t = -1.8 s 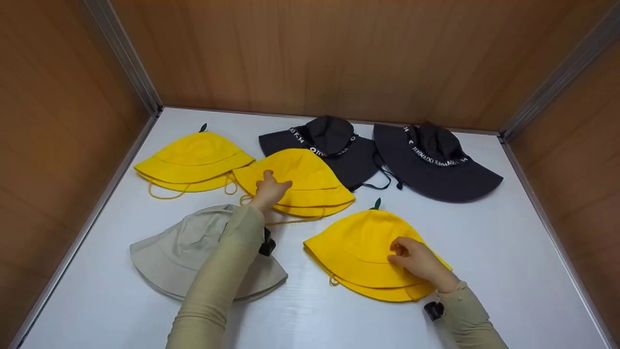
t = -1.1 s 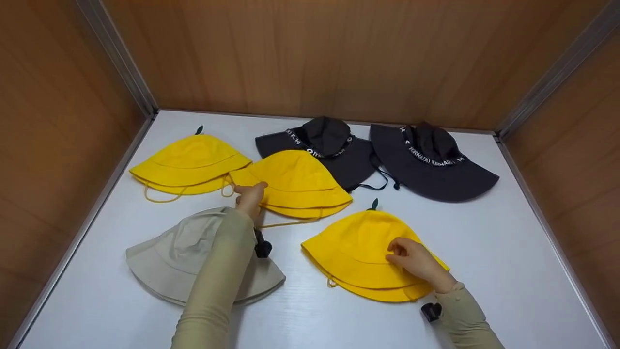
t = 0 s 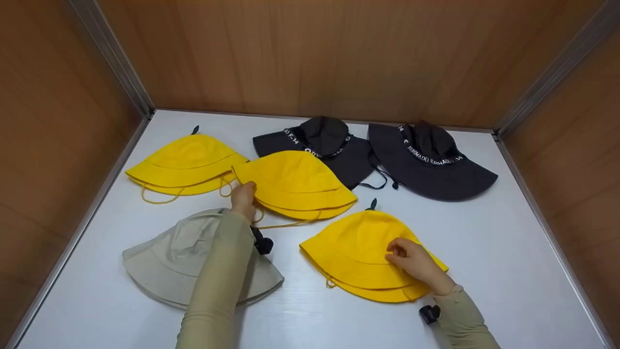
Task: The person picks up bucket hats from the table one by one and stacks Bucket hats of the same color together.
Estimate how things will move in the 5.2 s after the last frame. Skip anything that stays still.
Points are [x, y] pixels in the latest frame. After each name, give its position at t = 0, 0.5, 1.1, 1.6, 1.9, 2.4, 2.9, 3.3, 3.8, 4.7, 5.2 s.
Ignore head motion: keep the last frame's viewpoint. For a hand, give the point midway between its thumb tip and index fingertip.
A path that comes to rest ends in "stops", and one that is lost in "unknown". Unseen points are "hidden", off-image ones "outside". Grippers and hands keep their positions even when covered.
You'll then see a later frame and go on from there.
yellow bucket hat: [295, 182] [300, 185] [297, 157] [332, 158] [343, 182] [338, 210] [337, 219] [336, 233] [358, 232] [381, 245] [381, 247]
left hand: [247, 184] [257, 178] [269, 150] [297, 152] [305, 172] [287, 197] [259, 200] [284, 210] [301, 223] [329, 234] [327, 238]
right hand: [382, 254] [382, 254] [383, 254] [391, 231] [397, 206] [373, 227] [367, 239] [367, 255] [398, 244] [419, 250] [420, 250]

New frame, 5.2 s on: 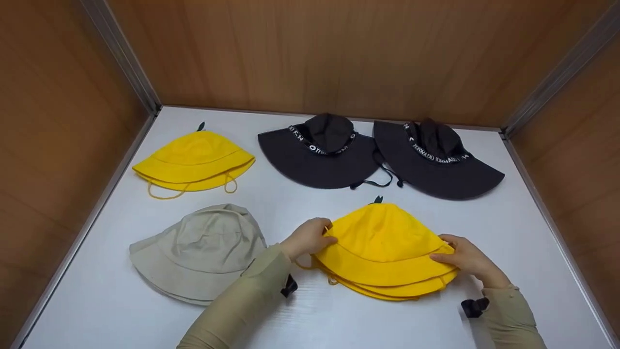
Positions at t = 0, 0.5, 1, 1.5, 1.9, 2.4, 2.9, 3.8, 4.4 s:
left hand: [331, 235] [324, 239] [323, 240] [323, 240] [320, 231] [238, 166] [153, 163] [168, 183] [187, 173]
right hand: [424, 249] [426, 251] [422, 246] [388, 252] [384, 255] stops

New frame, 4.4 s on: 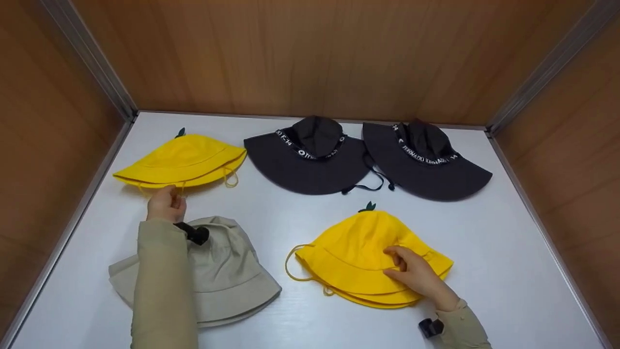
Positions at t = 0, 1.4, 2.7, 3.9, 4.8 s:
yellow bucket hat: [181, 162] [183, 170] [180, 153] [316, 210] [337, 211]
left hand: [169, 185] [172, 188] [173, 177] [287, 231] [257, 213]
right hand: [378, 262] [378, 262] [380, 261] [369, 218] [375, 219]

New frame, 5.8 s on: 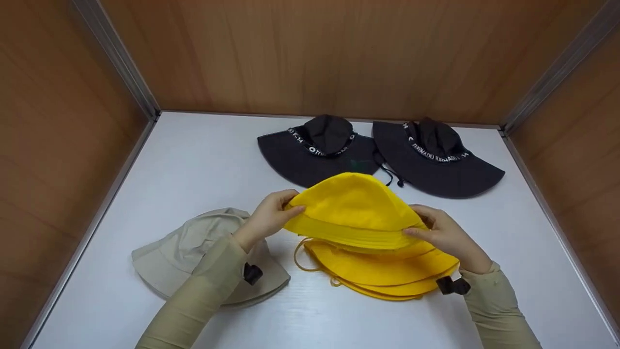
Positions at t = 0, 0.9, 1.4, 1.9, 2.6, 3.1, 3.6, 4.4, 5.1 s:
yellow bucket hat: [356, 210] [379, 226] [386, 240] [385, 242] [385, 246] stops
left hand: [303, 207] [331, 218] [341, 226] [339, 226] [334, 232] [331, 234] [330, 233] [287, 177] [282, 176]
right hand: [394, 219] [414, 226] [418, 235] [418, 236] [420, 239] [421, 240] [423, 237] [413, 240] [413, 239]

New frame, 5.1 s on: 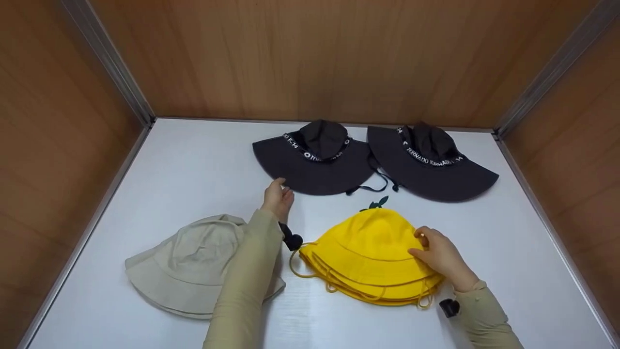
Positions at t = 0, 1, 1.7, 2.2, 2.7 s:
dark gray bucket hat with lettered band: [316, 158] [316, 155] [314, 156] [314, 156] [307, 144]
left hand: [277, 181] [288, 178] [289, 182] [287, 174] [289, 157]

